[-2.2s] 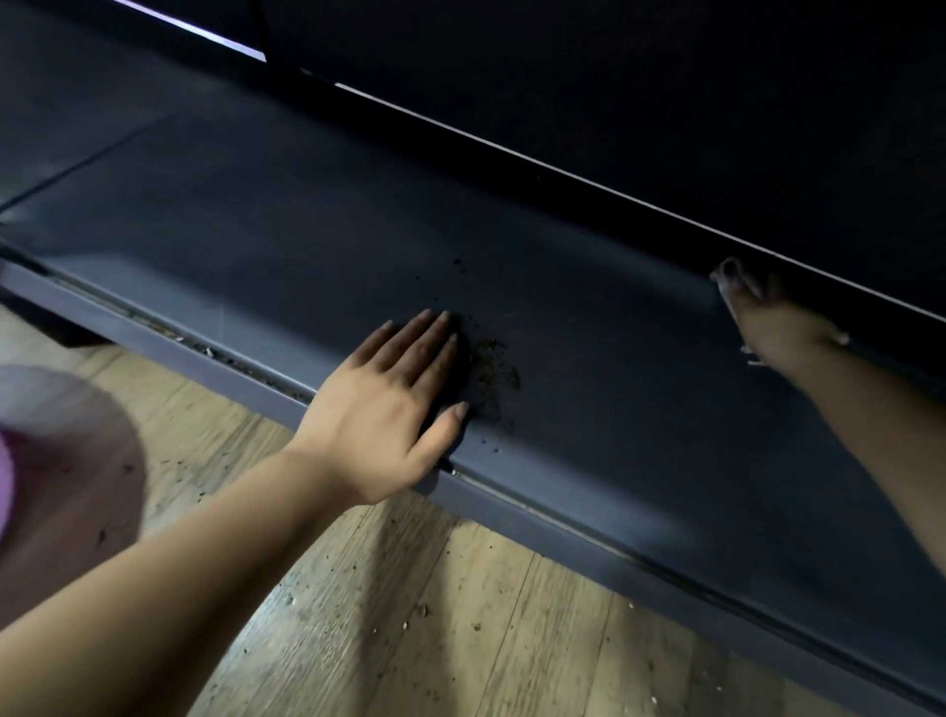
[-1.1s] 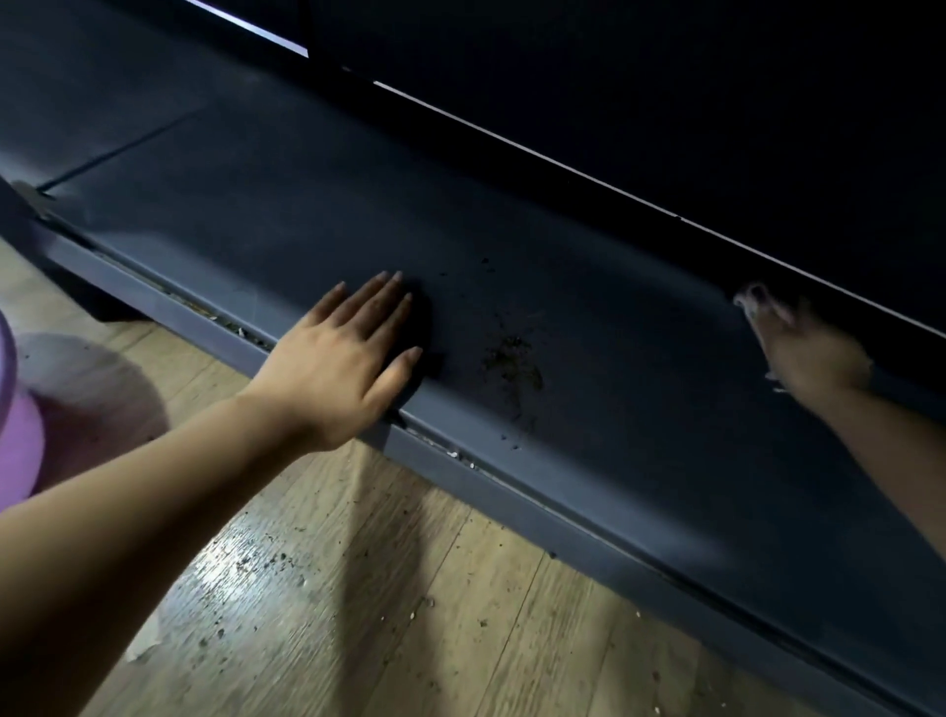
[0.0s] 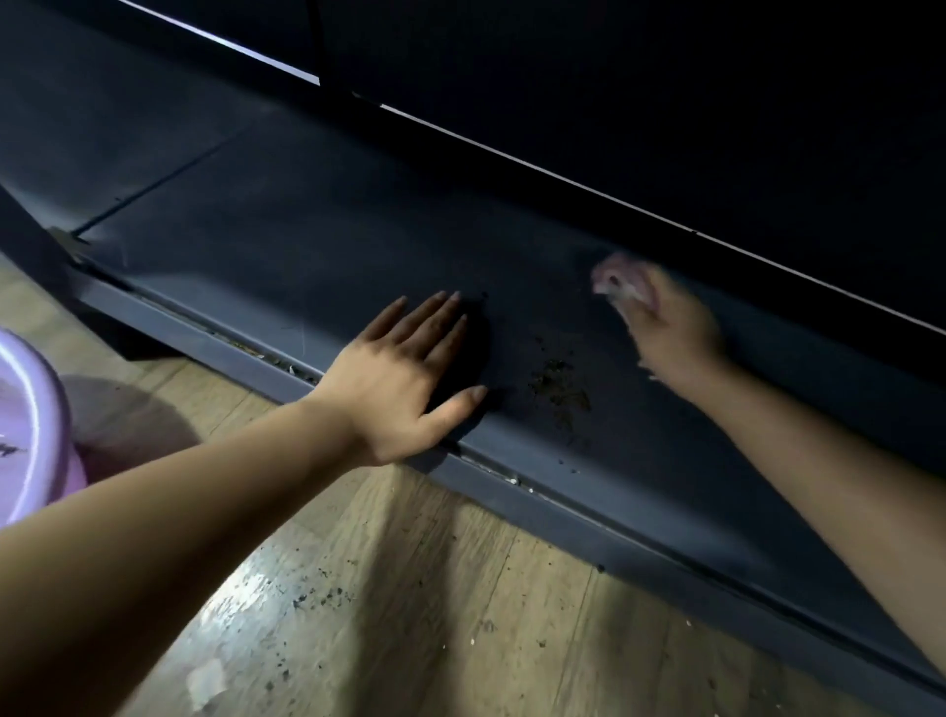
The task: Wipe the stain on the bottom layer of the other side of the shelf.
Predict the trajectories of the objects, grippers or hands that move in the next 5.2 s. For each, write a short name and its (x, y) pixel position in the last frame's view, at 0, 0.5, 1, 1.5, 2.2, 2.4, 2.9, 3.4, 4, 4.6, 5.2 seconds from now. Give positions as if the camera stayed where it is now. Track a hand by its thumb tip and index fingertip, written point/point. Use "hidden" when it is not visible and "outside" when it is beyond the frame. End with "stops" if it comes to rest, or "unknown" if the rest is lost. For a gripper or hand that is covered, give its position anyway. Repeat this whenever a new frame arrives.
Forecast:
pink cleaning cloth: (624, 281) (479, 279) (534, 318) (600, 339) (683, 421) (615, 396) (470, 317) (536, 297) (637, 252) (566, 202) (487, 280)
left hand: (482, 380)/(452, 315) (446, 371)/(424, 316) (444, 370)/(420, 318) (439, 365)/(417, 320) (414, 363)/(406, 320) (397, 364)/(382, 328) (398, 367)/(388, 326) (420, 345)/(404, 296) (392, 328)/(373, 284) stops
right hand: (620, 291)/(608, 265) (476, 285)/(468, 259) (526, 316)/(500, 299) (597, 353)/(599, 319) (674, 435)/(687, 409) (593, 419)/(617, 393) (473, 330)/(478, 295) (529, 309)/(533, 278) (616, 247)/(638, 260) (561, 196)/(565, 188) (481, 289)/(471, 261)

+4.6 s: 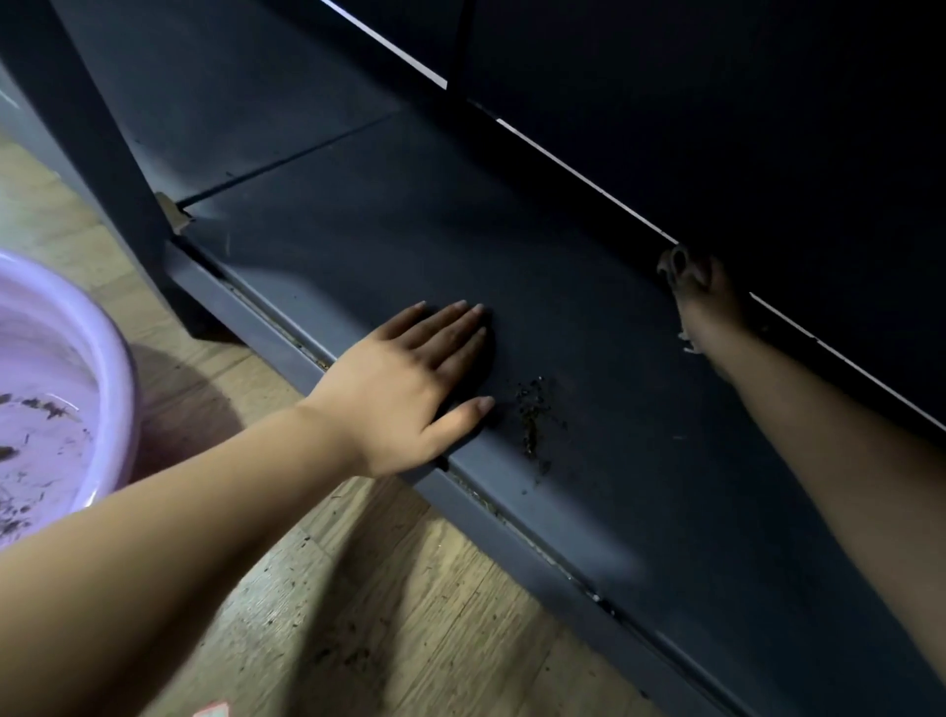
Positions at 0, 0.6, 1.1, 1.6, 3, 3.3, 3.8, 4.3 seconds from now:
pink cleaning cloth: (683, 273) (594, 348) (744, 451) (567, 356) (508, 345) (498, 332) (667, 302) (626, 232)
left hand: (489, 387)/(472, 322) (489, 384)/(469, 328) (490, 388)/(470, 337) (429, 363)/(431, 321) (399, 323)/(404, 280) (379, 308)/(382, 271) (379, 316)/(390, 273) (378, 323)/(393, 275)
right hand: (682, 269)/(683, 257) (588, 358)/(579, 322) (734, 436)/(741, 425) (568, 360)/(554, 338) (500, 351)/(535, 300) (481, 329)/(506, 296) (657, 284)/(673, 313) (622, 215)/(634, 239)

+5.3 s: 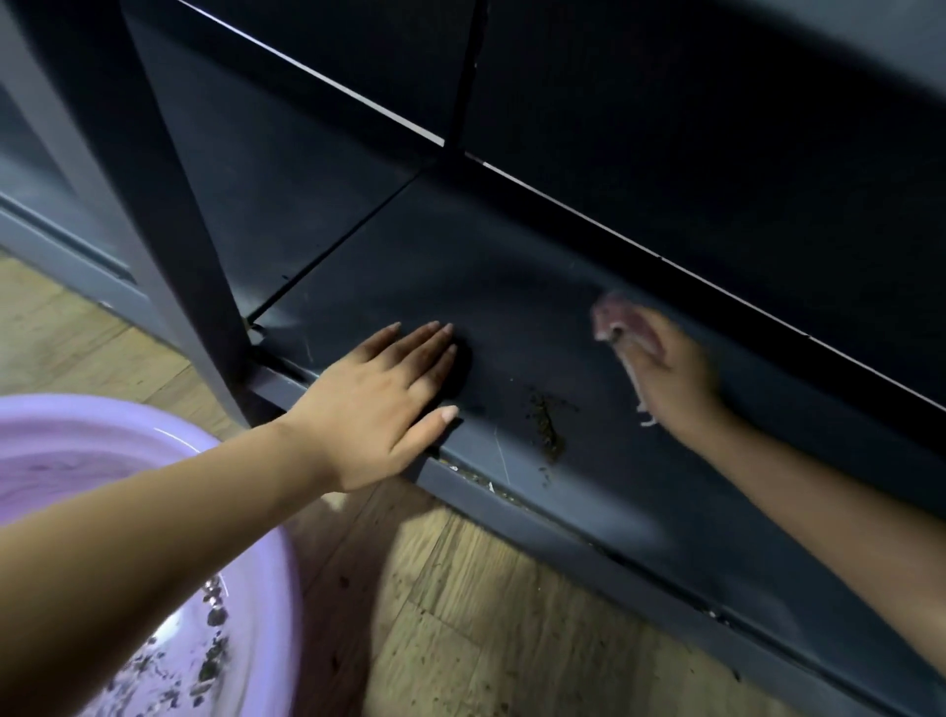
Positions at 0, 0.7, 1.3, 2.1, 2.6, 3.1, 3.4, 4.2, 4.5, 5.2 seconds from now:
pink cleaning cloth: (624, 328) (512, 332) (368, 257) (362, 285) (448, 354) (364, 357) (512, 376) (532, 386) (712, 433) (603, 389)
left hand: (458, 390)/(436, 344) (448, 386)/(425, 341) (357, 369)/(308, 360) (328, 398)/(298, 371) (319, 392)/(293, 366) (323, 396)/(288, 367) (331, 396)/(300, 362) (457, 408)/(423, 368) (465, 415)/(430, 365) (469, 424)/(446, 383)
right hand: (613, 334)/(610, 303) (512, 351)/(488, 309) (389, 271)/(358, 217) (392, 304)/(339, 254) (468, 368)/(402, 330) (394, 377)/(331, 336) (540, 390)/(484, 345) (526, 400)/(519, 355) (707, 433)/(703, 417) (604, 394)/(602, 388)

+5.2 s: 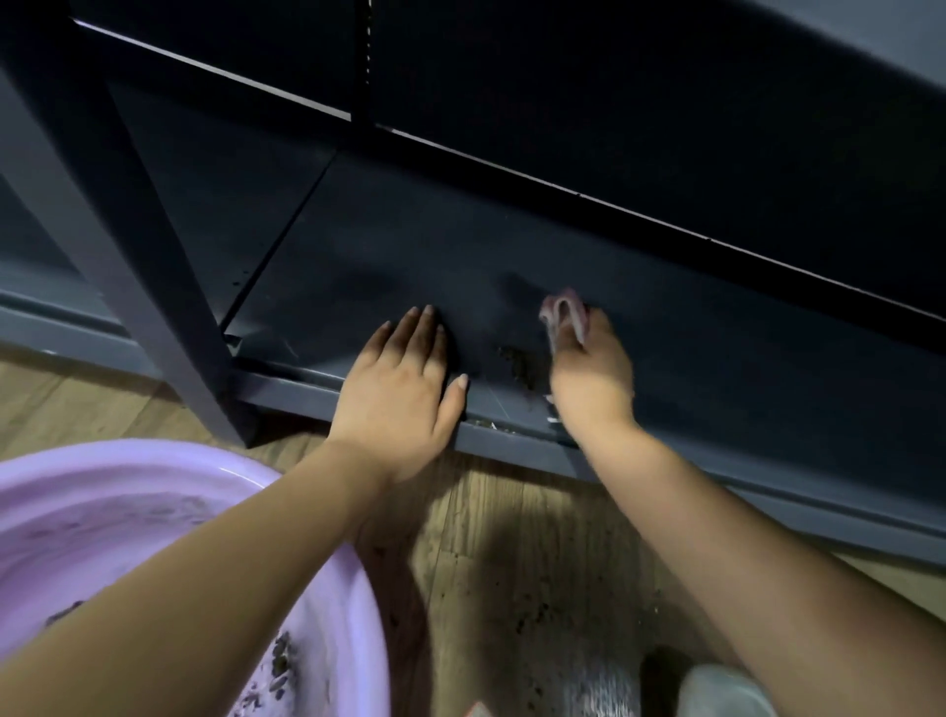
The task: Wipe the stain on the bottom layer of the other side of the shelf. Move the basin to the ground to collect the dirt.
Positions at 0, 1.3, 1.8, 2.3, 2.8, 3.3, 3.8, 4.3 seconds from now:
pink cleaning cloth: (565, 319) (562, 263) (338, 488) (255, 584) (362, 524) (471, 468) (588, 353) (571, 372)
purple plastic basin: (177, 591) (177, 591) (177, 591) (114, 710) (180, 662) (243, 678) outside (464, 706)
left hand: (460, 378)/(424, 350) (468, 561)/(365, 446) (190, 716)/(99, 604) outside outside outside outside outside
right hand: (568, 323)/(563, 319) (561, 262)/(541, 269) (346, 506)/(292, 492) (289, 598)/(223, 547) (381, 543)/(328, 510) (477, 476)/(429, 477) (594, 348)/(553, 329) (575, 364)/(539, 361)

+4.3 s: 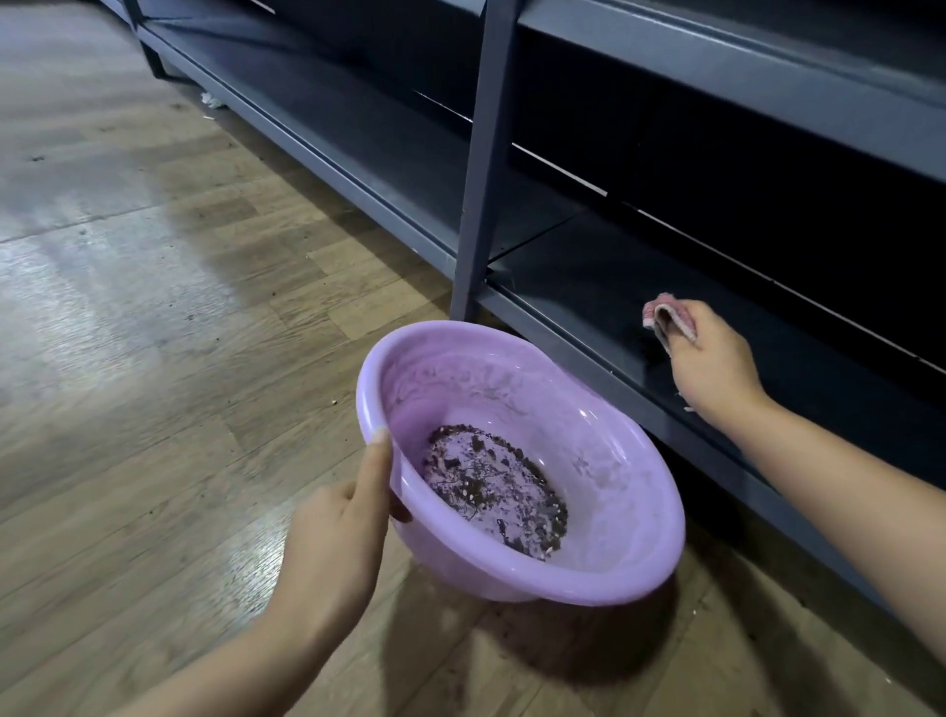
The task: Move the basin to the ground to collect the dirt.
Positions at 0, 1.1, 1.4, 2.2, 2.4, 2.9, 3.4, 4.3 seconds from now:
pink cleaning cloth: (668, 319) (680, 325) (629, 331) (619, 332) (654, 341) (574, 358) (628, 325) (517, 392)
left hand: (389, 415)/(419, 509) (397, 425)/(387, 484) (395, 422)/(390, 482) (400, 425)/(398, 481) (397, 426)/(399, 484) (395, 431)/(400, 483) (393, 428)/(401, 479) (385, 453)/(387, 464)
right hand: (670, 309)/(650, 310) (676, 328)/(677, 318) (629, 335)/(616, 331) (639, 349)/(615, 313) (648, 347)/(657, 325) (576, 374)/(557, 342) (634, 342)/(621, 312) (537, 399)/(501, 366)

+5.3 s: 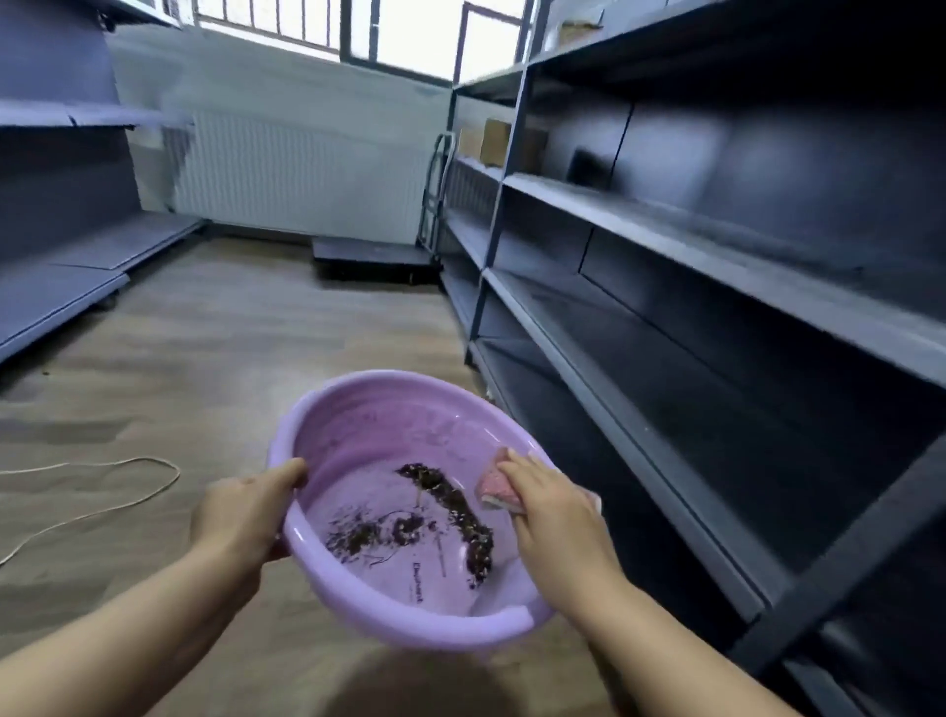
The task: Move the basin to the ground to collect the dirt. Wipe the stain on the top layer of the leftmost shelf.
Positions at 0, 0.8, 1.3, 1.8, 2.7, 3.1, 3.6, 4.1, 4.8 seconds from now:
pink cleaning cloth: (507, 485) hidden hidden hidden hidden hidden outside outside outside
purple plastic basin: (421, 507) outside hidden hidden hidden hidden hidden hidden hidden

